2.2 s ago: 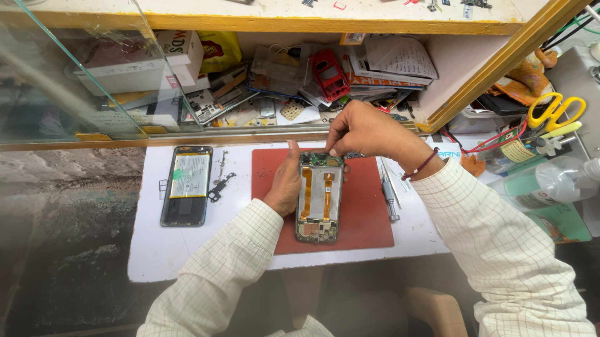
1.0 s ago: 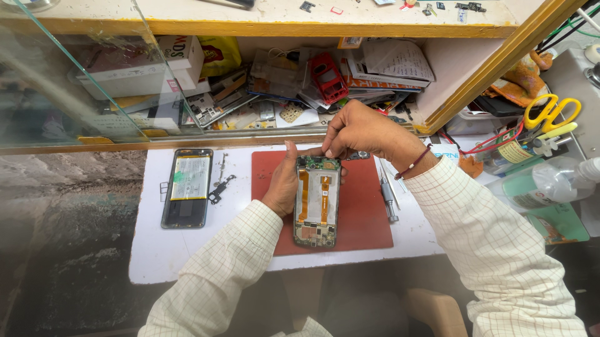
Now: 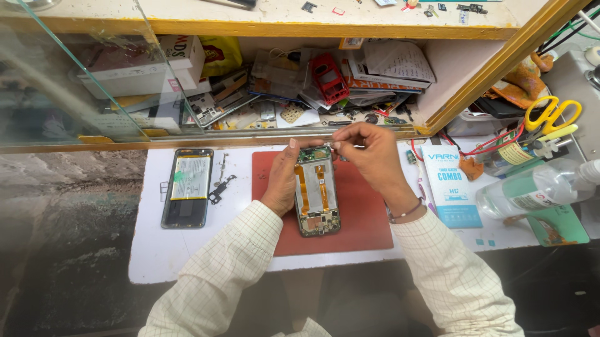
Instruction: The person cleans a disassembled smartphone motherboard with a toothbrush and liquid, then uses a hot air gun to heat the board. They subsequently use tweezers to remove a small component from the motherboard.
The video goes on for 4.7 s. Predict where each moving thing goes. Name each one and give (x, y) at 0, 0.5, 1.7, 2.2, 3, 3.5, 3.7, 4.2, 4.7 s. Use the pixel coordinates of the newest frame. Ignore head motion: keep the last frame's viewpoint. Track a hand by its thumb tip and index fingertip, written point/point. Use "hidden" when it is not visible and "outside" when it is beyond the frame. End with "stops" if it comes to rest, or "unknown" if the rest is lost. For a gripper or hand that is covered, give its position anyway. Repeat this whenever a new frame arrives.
left hand: (292, 140)/(321, 144) (292, 142)/(320, 144) (292, 142)/(320, 144) (288, 139)/(318, 143) (285, 145)/(331, 143) (286, 146)/(331, 143) (286, 145)/(330, 142) (284, 141)/(328, 144) (324, 168)/(323, 155)
right hand: (338, 143)/(337, 139) (340, 152)/(340, 147) (336, 150)/(338, 146) (337, 147)/(339, 144) (345, 162)/(344, 157) (340, 162)/(338, 157) (339, 167)/(337, 162) (348, 163)/(348, 159) (353, 157)/(354, 151)

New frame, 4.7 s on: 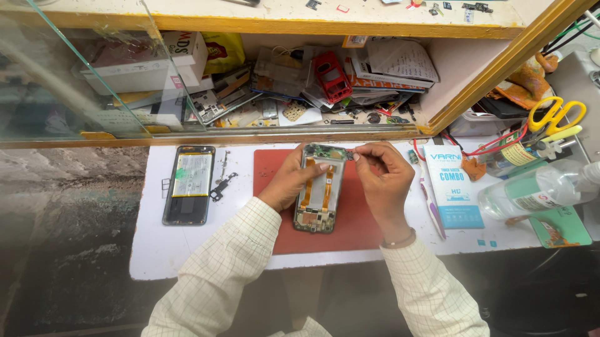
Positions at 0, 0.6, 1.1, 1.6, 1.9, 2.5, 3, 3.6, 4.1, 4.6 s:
opened smartphone chassis with orange flex cables: (320, 188) (323, 195) (323, 196) (323, 196) (323, 196) (327, 196) (306, 196) stops
left hand: (328, 166)/(326, 153) (336, 178)/(338, 164) (337, 180)/(338, 166) (336, 178)/(338, 167) (336, 180)/(338, 167) (336, 185)/(341, 166) (320, 199)/(326, 181) (320, 199)/(320, 181) stops
right hand: (357, 156)/(358, 149) (348, 150)/(347, 144) (345, 154)/(344, 147) (342, 158)/(341, 151) (341, 151)/(338, 145) (364, 158)/(365, 153) (368, 188)/(368, 184) (354, 183)/(354, 179) (358, 190)/(359, 185) (357, 201)/(358, 196)

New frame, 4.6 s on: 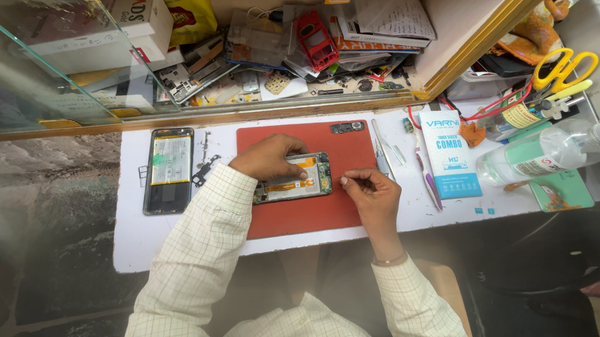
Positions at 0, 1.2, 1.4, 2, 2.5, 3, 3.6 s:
right hand: (344, 180)/(346, 174) (346, 178)/(346, 173) (346, 177)/(346, 173) (343, 161)/(343, 155) (336, 157)/(332, 153) (333, 161)/(331, 156) (331, 160)/(324, 152)

